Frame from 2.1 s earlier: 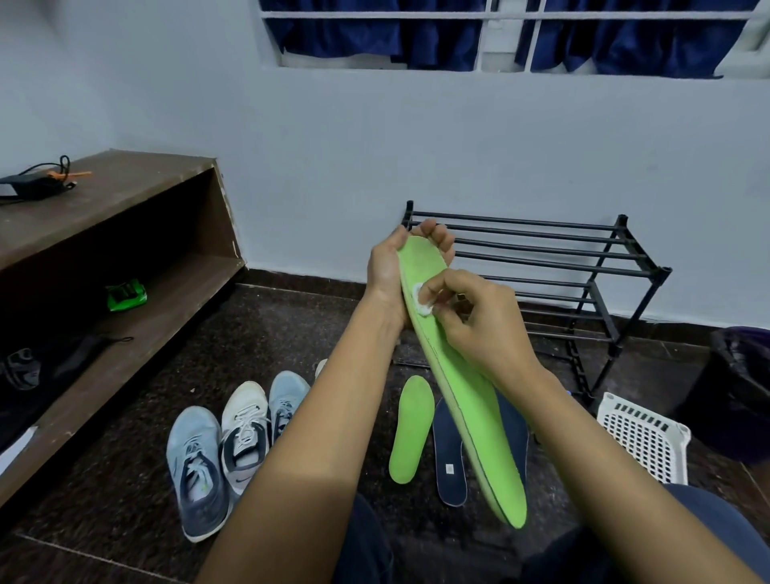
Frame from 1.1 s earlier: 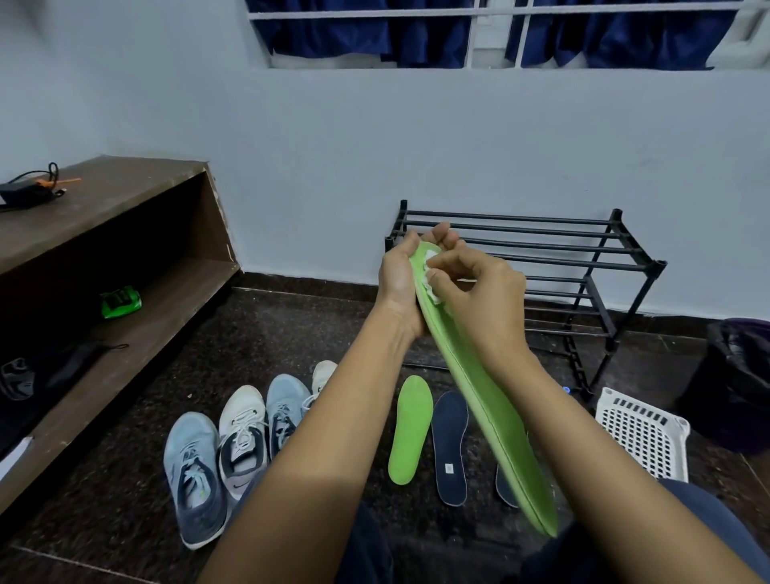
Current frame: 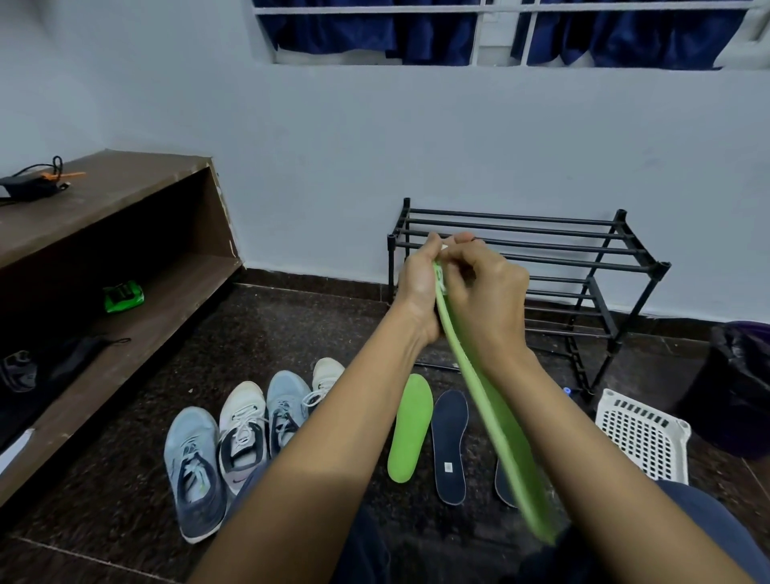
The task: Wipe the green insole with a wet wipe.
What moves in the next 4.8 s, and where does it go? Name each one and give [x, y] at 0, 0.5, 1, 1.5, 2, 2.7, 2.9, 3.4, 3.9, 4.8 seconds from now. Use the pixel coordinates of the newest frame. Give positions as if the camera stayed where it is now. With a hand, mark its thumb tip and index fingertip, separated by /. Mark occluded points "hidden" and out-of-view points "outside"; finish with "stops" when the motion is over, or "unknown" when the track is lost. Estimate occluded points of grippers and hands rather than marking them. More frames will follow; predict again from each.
green insole: [486, 403] [483, 397] [463, 385] [480, 393] [461, 386] [461, 389] [460, 398] [474, 412] [455, 382] [464, 376]
white wet wipe: [440, 275] [437, 274] [428, 305] [433, 275] [429, 298] [421, 300] [427, 281] [429, 296] [431, 311] [426, 282]
left hand: [435, 240]/[475, 246] [430, 241]/[469, 249] [406, 233]/[440, 235] [421, 243]/[463, 244] [415, 225]/[468, 243] [401, 226]/[442, 240] [417, 217]/[468, 251] [427, 241]/[464, 263] [421, 221]/[458, 240] [421, 218]/[481, 251]
right hand: [454, 261]/[441, 251] [452, 269]/[439, 262] [430, 293]/[420, 288] [445, 262]/[433, 261] [431, 286]/[422, 276] [422, 288]/[415, 279] [433, 273]/[422, 260] [447, 254]/[440, 253] [438, 296]/[428, 293] [434, 271]/[420, 264]

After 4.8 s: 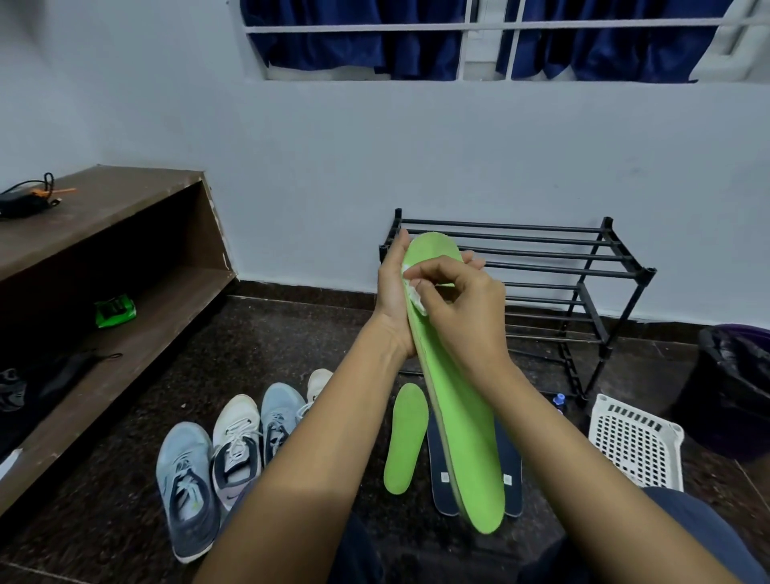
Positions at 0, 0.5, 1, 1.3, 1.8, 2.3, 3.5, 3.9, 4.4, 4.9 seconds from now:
green insole: [455, 385] [433, 373] [450, 380] [421, 371] [444, 387] [431, 374] [424, 354] [435, 348] [424, 343] [414, 322]
white wet wipe: [415, 294] [402, 328] [407, 302] [391, 337] [410, 292] [408, 314] [407, 311] [408, 292] [402, 308] [392, 313]
left hand: [410, 231]/[469, 261] [390, 223]/[448, 244] [402, 231]/[458, 254] [371, 222]/[427, 238] [413, 242]/[471, 270] [417, 229]/[473, 263] [406, 229]/[454, 255] [407, 233]/[468, 258] [404, 226]/[456, 254] [383, 220]/[436, 250]
right hand: [422, 282]/[409, 276] [405, 316]/[395, 313] [415, 290]/[404, 286] [400, 324]/[384, 326] [422, 285]/[407, 280] [423, 306]/[406, 301] [420, 301]/[404, 295] [421, 285]/[406, 278] [415, 298]/[398, 291] [406, 313]/[388, 304]

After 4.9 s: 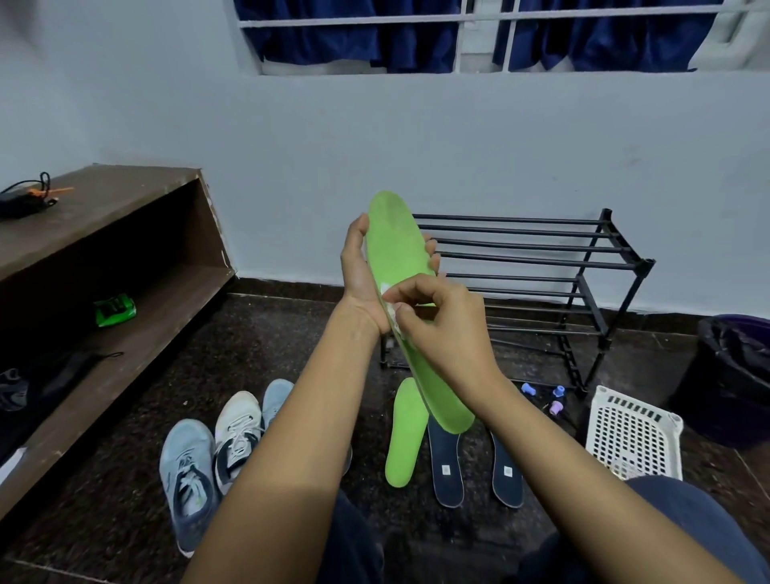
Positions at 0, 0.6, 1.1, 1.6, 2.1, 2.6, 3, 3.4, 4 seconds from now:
green insole: [411, 315] [416, 318] [431, 333] [430, 319] [422, 312] [429, 320] [417, 309] [411, 307] [419, 288]
white wet wipe: [390, 307] [405, 295] [424, 268] [431, 276] [427, 285] [425, 283] [401, 309] [383, 315] [394, 298]
left hand: [379, 214]/[433, 243] [403, 218]/[440, 240] [439, 242]/[456, 279] [426, 225]/[456, 257] [414, 218]/[451, 246] [409, 221]/[462, 254] [393, 217]/[458, 245] [381, 215]/[450, 246] [389, 220]/[442, 241]
right hand: [403, 306]/[386, 298] [412, 292]/[403, 285] [431, 268]/[433, 267] [447, 266]/[450, 272] [440, 272]/[445, 275] [435, 270]/[428, 274] [403, 299]/[396, 297] [391, 310]/[381, 306] [402, 293]/[389, 290]

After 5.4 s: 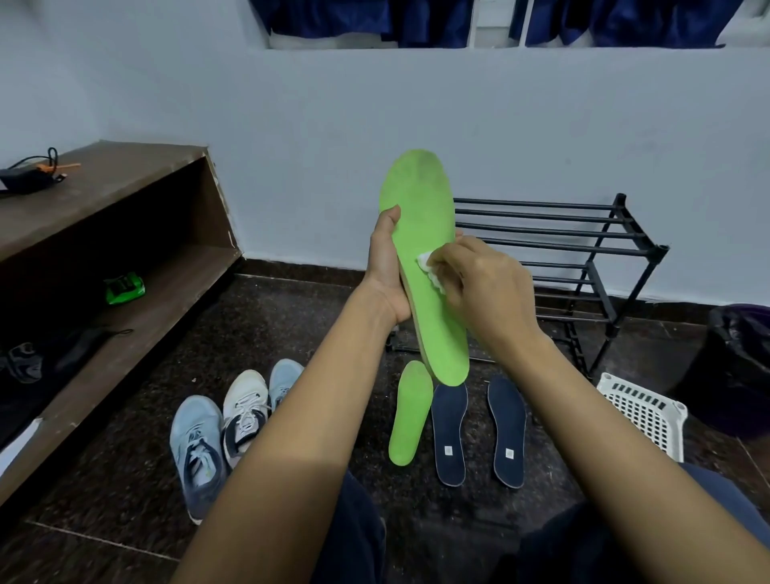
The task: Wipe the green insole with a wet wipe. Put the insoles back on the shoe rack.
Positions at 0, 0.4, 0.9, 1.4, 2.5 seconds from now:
green insole: [423, 267] [385, 247] [377, 271] [389, 363] [379, 401]
white wet wipe: [428, 267] [417, 323] [431, 285] [449, 302] [445, 372]
left hand: [405, 209]/[462, 234] [353, 200]/[415, 211] [358, 225]/[398, 243] [385, 336]/[393, 343] [383, 389]/[362, 381]
right hand: [429, 256]/[432, 268] [428, 316]/[415, 316] [433, 290]/[418, 281] [450, 308]/[441, 299] [445, 375]/[439, 367]

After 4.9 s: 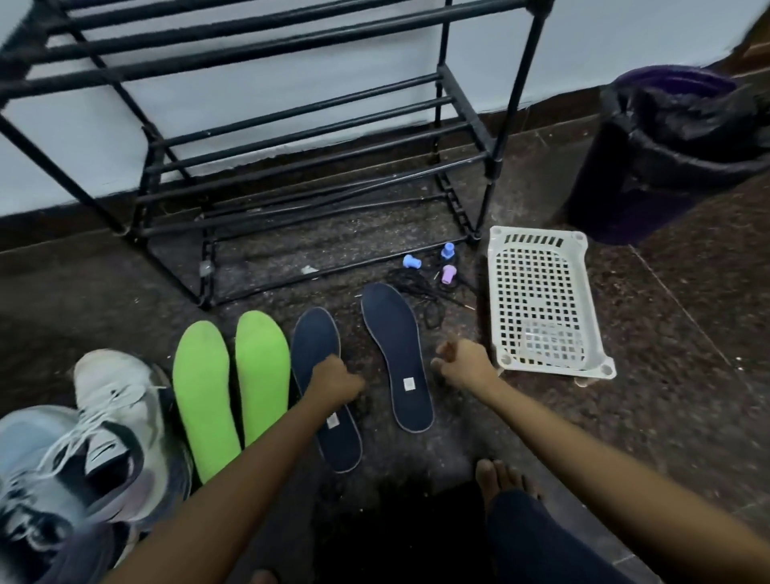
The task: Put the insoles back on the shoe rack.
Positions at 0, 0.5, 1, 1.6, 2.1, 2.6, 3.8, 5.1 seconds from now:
green insole: [206, 400] [206, 400] [206, 400] [206, 400] [206, 400] [206, 400] [198, 407] [180, 197]
green insole: [263, 373] [263, 373] [263, 373] [263, 373] [263, 373] [263, 373] [242, 401] [235, 180]
navy insole: [325, 385] [320, 387] [329, 339] [352, 175] [350, 135] [347, 136] [338, 146] [338, 146]
navy insole: [398, 354] [387, 359] [402, 321] [413, 156] [403, 122] [399, 122] [388, 132] [388, 132]
left hand: [354, 380]/[341, 379] [342, 438]/[305, 423] [340, 383]/[326, 354] [361, 215]/[346, 191] [359, 174]/[349, 167] [337, 170]/[316, 167] [212, 473]/[189, 475] [199, 258]/[196, 256]
right hand: [432, 361]/[439, 362] [405, 392]/[418, 379] [418, 365]/[419, 346] [431, 194]/[430, 179] [422, 147]/[431, 137] [419, 154]/[425, 142] [271, 463]/[293, 450] [278, 237]/[283, 223]

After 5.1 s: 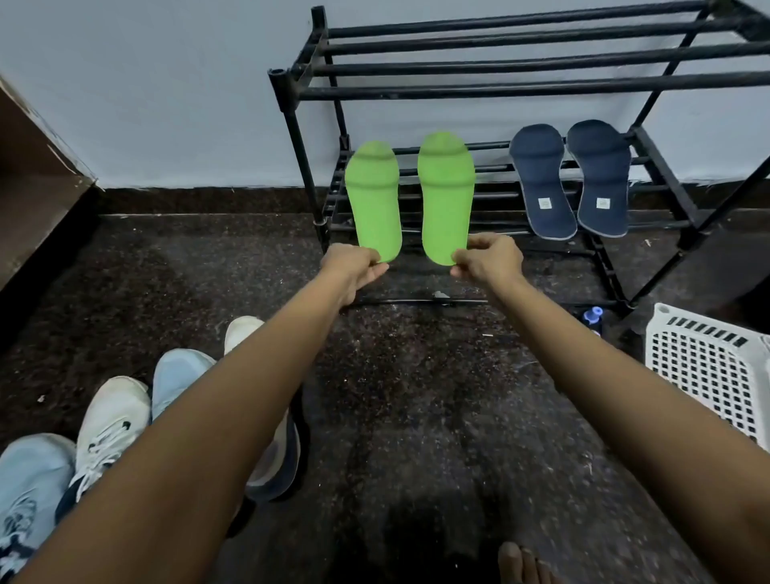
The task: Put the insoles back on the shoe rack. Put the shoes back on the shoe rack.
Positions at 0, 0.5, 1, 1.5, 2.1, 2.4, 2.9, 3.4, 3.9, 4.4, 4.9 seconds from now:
green insole: [374, 201] [370, 182] [366, 183] [367, 166] stops
green insole: [446, 197] [431, 179] [418, 179] [410, 195] stops
white and navy sneaker: [111, 440] [111, 440] [111, 440] [111, 440] outside outside hidden hidden outside outside outside
white and navy sneaker: [262, 415] [262, 415] [262, 415] [262, 415] [236, 416] [231, 420] [150, 347] outside outside outside outside
left hand: [378, 259]/[371, 256] [370, 227]/[357, 224] [350, 222]/[345, 231] [267, 332]/[263, 347] outside/[118, 550] [85, 541]/[88, 527] [5, 450]/outside outside outside outside outside
right hand: [454, 258]/[460, 246] [443, 228]/[450, 215] [431, 224]/[440, 216] [280, 386]/[275, 357] [247, 491]/[240, 449] [248, 474]/[239, 453] [159, 418]/[144, 401] outside outside outside outside

